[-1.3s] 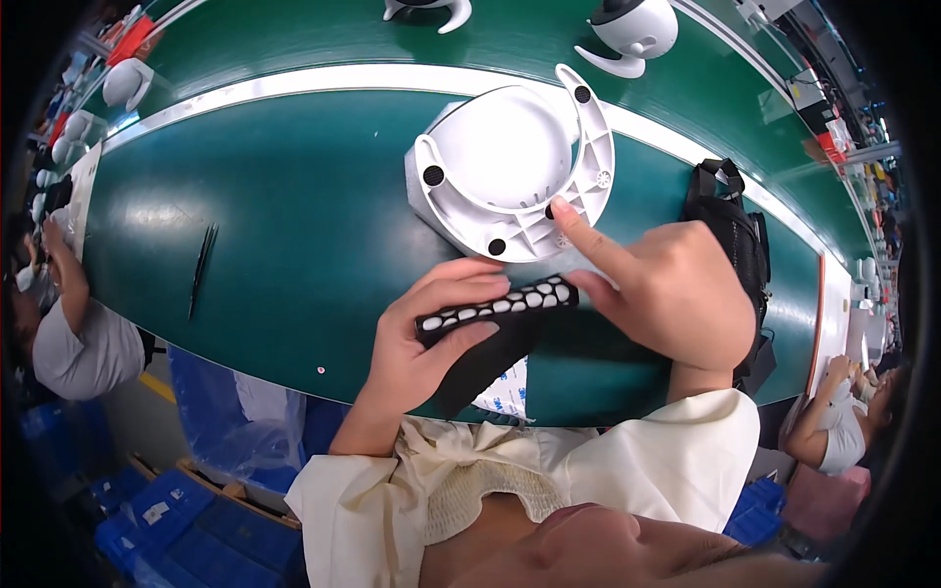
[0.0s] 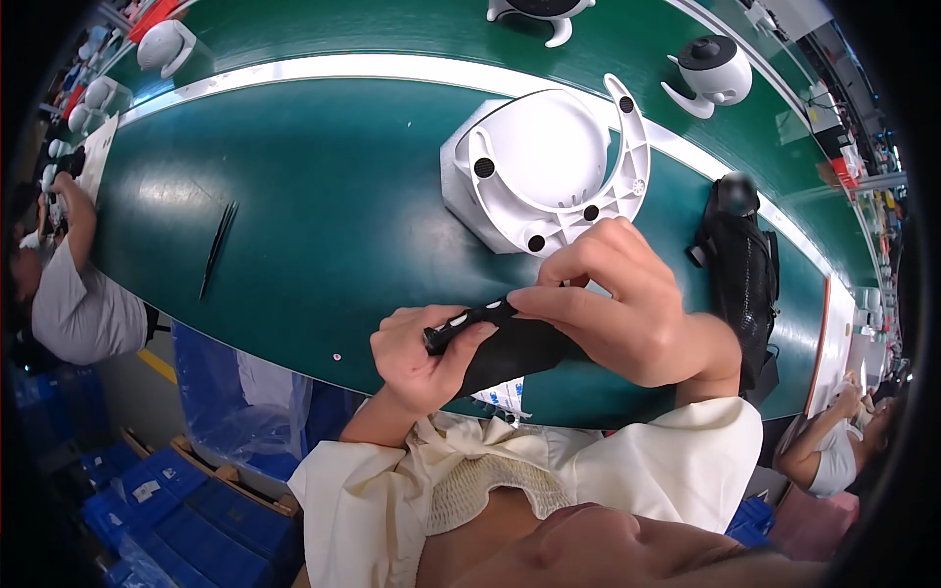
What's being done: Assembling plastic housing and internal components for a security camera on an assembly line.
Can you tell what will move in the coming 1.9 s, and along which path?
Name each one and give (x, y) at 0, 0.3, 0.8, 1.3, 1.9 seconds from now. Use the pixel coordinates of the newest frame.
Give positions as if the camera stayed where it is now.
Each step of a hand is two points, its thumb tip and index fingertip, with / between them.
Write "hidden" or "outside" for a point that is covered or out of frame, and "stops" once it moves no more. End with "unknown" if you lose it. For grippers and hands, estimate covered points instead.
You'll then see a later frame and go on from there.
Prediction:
black sheet of adhesive rubber pads: (497, 335) (516, 336) (556, 350) stops
small black rubber pad: hidden hidden (615, 243) (597, 246) (594, 244)
small black rubber pad: hidden hidden (618, 216) (602, 208) (602, 231)
left hand: (491, 319)/(466, 312) (505, 323)/(484, 315) (557, 349)/(546, 324) (544, 347)/(547, 321) (542, 351)/(545, 320)
right hand: (558, 318)/(532, 296) (576, 320)/(557, 300) (628, 248)/(629, 216) (619, 249)/(616, 204) (607, 253)/(620, 222)

